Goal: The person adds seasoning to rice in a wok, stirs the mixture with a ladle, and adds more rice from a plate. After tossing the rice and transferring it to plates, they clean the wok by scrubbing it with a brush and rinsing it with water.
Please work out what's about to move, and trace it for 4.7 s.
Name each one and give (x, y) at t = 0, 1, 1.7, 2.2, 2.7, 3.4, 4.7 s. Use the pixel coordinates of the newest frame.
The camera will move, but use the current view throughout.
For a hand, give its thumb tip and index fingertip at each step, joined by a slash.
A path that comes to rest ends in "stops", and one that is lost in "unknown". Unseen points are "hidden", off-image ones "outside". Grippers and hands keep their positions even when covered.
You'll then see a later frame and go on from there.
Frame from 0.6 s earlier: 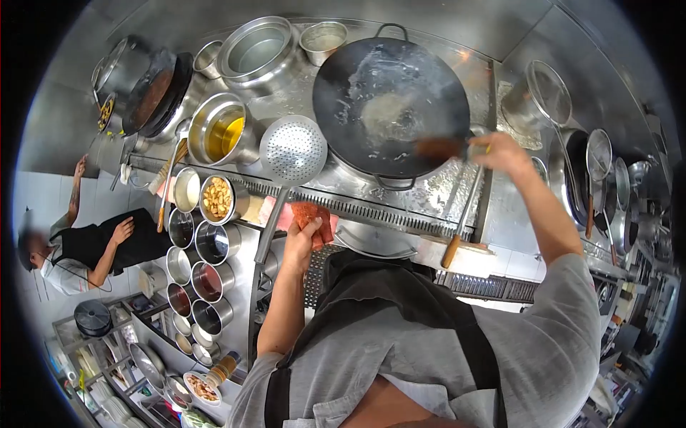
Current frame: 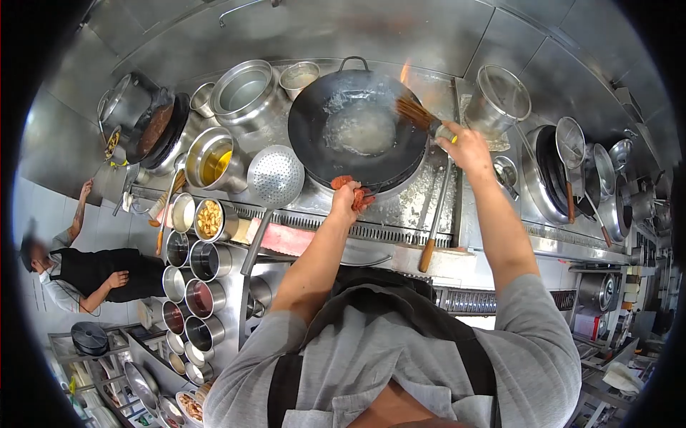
large black wok: (358, 129) (352, 135) (351, 145) (324, 137) (346, 138) (346, 130) (353, 124)
bamboo wok brush: (426, 120) (359, 151) (401, 202) (348, 214) (351, 212) (469, 67) (425, 92)
red-orange cloth: (352, 192) (339, 190) (302, 203) (266, 181) (281, 214) (305, 182) (327, 182)
left hand: (355, 178)/(357, 181) (349, 186)/(350, 184) (311, 202)/(313, 191) (269, 187)/(267, 178) (285, 222)/(273, 204) (308, 185)/(303, 181) (332, 185)/(327, 182)
right hand: (443, 145)/(445, 129) (372, 162)/(376, 149) (423, 227)/(426, 206) (373, 243)/(370, 215) (372, 229)/(368, 208) (460, 93)/(475, 84) (422, 113)/(426, 100)

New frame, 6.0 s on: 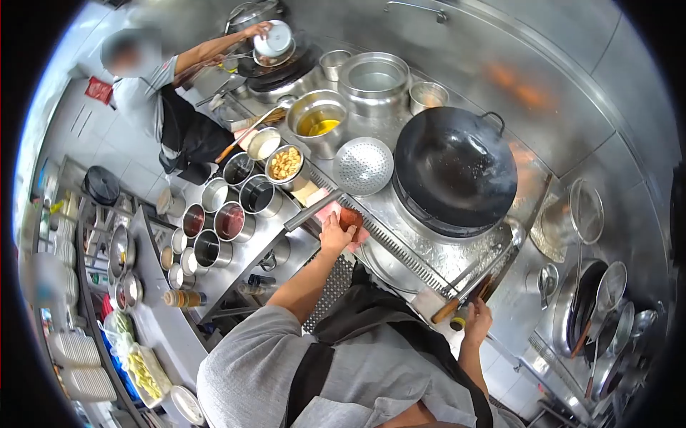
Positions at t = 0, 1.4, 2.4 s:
bamboo wok brush: (472, 303) (526, 199) (526, 199)
long metal ladle with wooden handle: (482, 273) (353, 88) (362, 43)
left hand: (355, 230)/(333, 213) (342, 120)/(338, 117) (357, 64)/(354, 69)
right hand: (469, 305)/(480, 299) (445, 261)/(438, 235) (437, 332)/(444, 323)

